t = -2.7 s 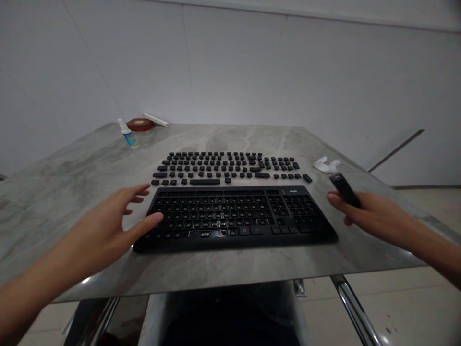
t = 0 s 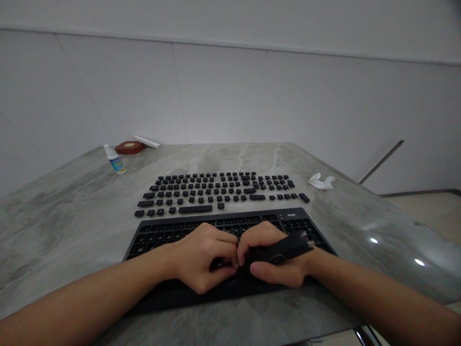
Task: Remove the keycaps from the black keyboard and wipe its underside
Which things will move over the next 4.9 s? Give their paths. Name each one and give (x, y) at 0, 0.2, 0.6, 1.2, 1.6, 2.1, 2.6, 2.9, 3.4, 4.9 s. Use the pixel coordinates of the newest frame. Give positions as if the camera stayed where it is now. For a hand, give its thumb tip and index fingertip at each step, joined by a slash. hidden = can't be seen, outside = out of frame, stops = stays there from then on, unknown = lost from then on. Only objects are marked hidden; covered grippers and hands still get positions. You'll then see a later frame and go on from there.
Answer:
black utility knife: (279, 251) (288, 265) (307, 308) (300, 309) (291, 276) (286, 271) (293, 271) (292, 270) (279, 244) (290, 267)
left hand: (231, 271)/(234, 273) (228, 274)/(235, 280) (230, 277)/(230, 282) (229, 275)/(227, 283) (230, 268)/(234, 275) (232, 265)/(235, 275) (239, 262)/(241, 270) (234, 266)/(240, 274) (241, 283)/(243, 274) (242, 285)/(235, 278)
right hand: (252, 274)/(246, 273) (263, 290)/(250, 290) (259, 303)/(261, 303) (259, 301)/(266, 295) (257, 291)/(265, 292) (246, 284)/(260, 289) (253, 290)/(258, 291) (255, 289)/(264, 290) (247, 271)/(259, 279) (250, 282)/(265, 285)

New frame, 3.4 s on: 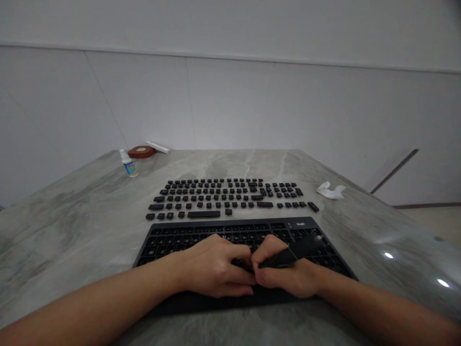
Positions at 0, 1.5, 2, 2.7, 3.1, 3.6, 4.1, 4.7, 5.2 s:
black utility knife: (290, 254) (302, 279) (302, 281) (308, 295) (305, 239) (245, 254) (239, 235) (243, 210) (242, 207)
small black keycap: hidden hidden hidden hidden (254, 256) (235, 220) (241, 216) hidden hidden
left hand: (250, 292)/(251, 284) (251, 295)/(244, 287) (251, 293)/(246, 287) (251, 290)/(244, 285) (248, 267)/(259, 266) (237, 225)/(238, 218) (237, 224)/(239, 213) (224, 264)/(227, 271) (224, 263)/(226, 271)
right hand: (257, 280)/(269, 289) (259, 292)/(275, 297) (258, 289)/(276, 292) (256, 292)/(274, 297) (261, 244)/(260, 261) (242, 223)/(229, 210) (241, 221)/(237, 215) (243, 216)/(240, 213) (242, 215)/(242, 212)

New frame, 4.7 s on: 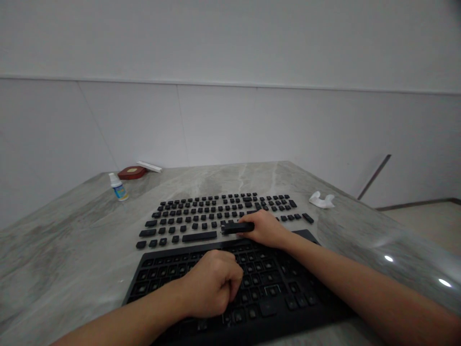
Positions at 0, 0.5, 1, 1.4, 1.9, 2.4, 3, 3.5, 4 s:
black utility knife: (239, 228) (239, 225) (239, 225) (238, 229) (242, 225) (236, 230) (240, 224) (242, 226) (283, 243)
right hand: (240, 234)/(237, 231) (239, 234)/(239, 231) (241, 231)/(243, 233) (242, 232)/(239, 236) (244, 231)/(230, 229) (239, 237)/(225, 233) (245, 230)/(233, 229) (245, 230)/(237, 230) (263, 260)/(277, 269)

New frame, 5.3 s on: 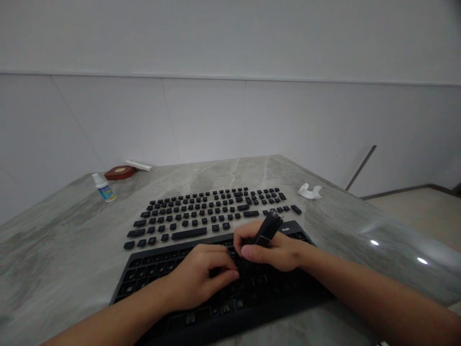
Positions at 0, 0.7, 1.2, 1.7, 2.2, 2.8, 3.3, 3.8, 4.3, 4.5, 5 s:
black utility knife: (264, 235) (269, 253) (273, 268) (281, 276) (285, 288) (299, 318) (283, 291) (291, 314) (288, 306) (287, 300) (283, 289)
left hand: (237, 273)/(235, 282) (240, 291)/(240, 295) (239, 294)/(242, 298) (240, 300)/(241, 306) (245, 305)/(241, 307) (244, 306)/(245, 311) (244, 303)/(249, 306) (243, 305)/(247, 309) (244, 304)/(245, 307) (243, 306)/(246, 308) (246, 303)/(250, 306)
right hand: (240, 257)/(242, 260) (248, 287)/(249, 291) (250, 300)/(253, 299) (257, 310)/(267, 296) (265, 318)/(272, 295) (259, 321)/(272, 307) (261, 315)/(269, 295) (263, 322)/(270, 307) (262, 317)/(269, 305) (260, 317)/(270, 299) (259, 311)/(270, 295)

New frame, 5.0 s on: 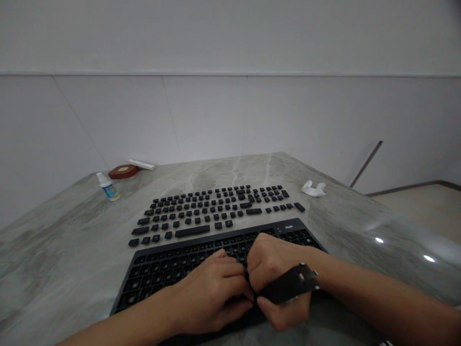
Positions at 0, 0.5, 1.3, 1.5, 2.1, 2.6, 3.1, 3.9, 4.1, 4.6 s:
black utility knife: (287, 286) (297, 282) (299, 281) (307, 303) (305, 293) (303, 292) (291, 273) (299, 279) (299, 274) (288, 264)
left hand: (249, 300)/(254, 303) (245, 293)/(249, 306) (245, 293)/(252, 300) (242, 293)/(246, 303) (244, 284)/(249, 292) (246, 280)/(248, 286) (247, 281)/(247, 285) (248, 282)/(248, 286) (251, 297)/(255, 298) (260, 301)/(255, 301)
right hand: (263, 309)/(274, 292) (272, 309)/(280, 291) (273, 305)/(268, 300) (270, 311)/(269, 315) (271, 312)/(273, 311) (267, 309)/(275, 309) (260, 295)/(272, 306) (263, 294)/(278, 302) (262, 291)/(273, 303) (261, 284)/(273, 293)

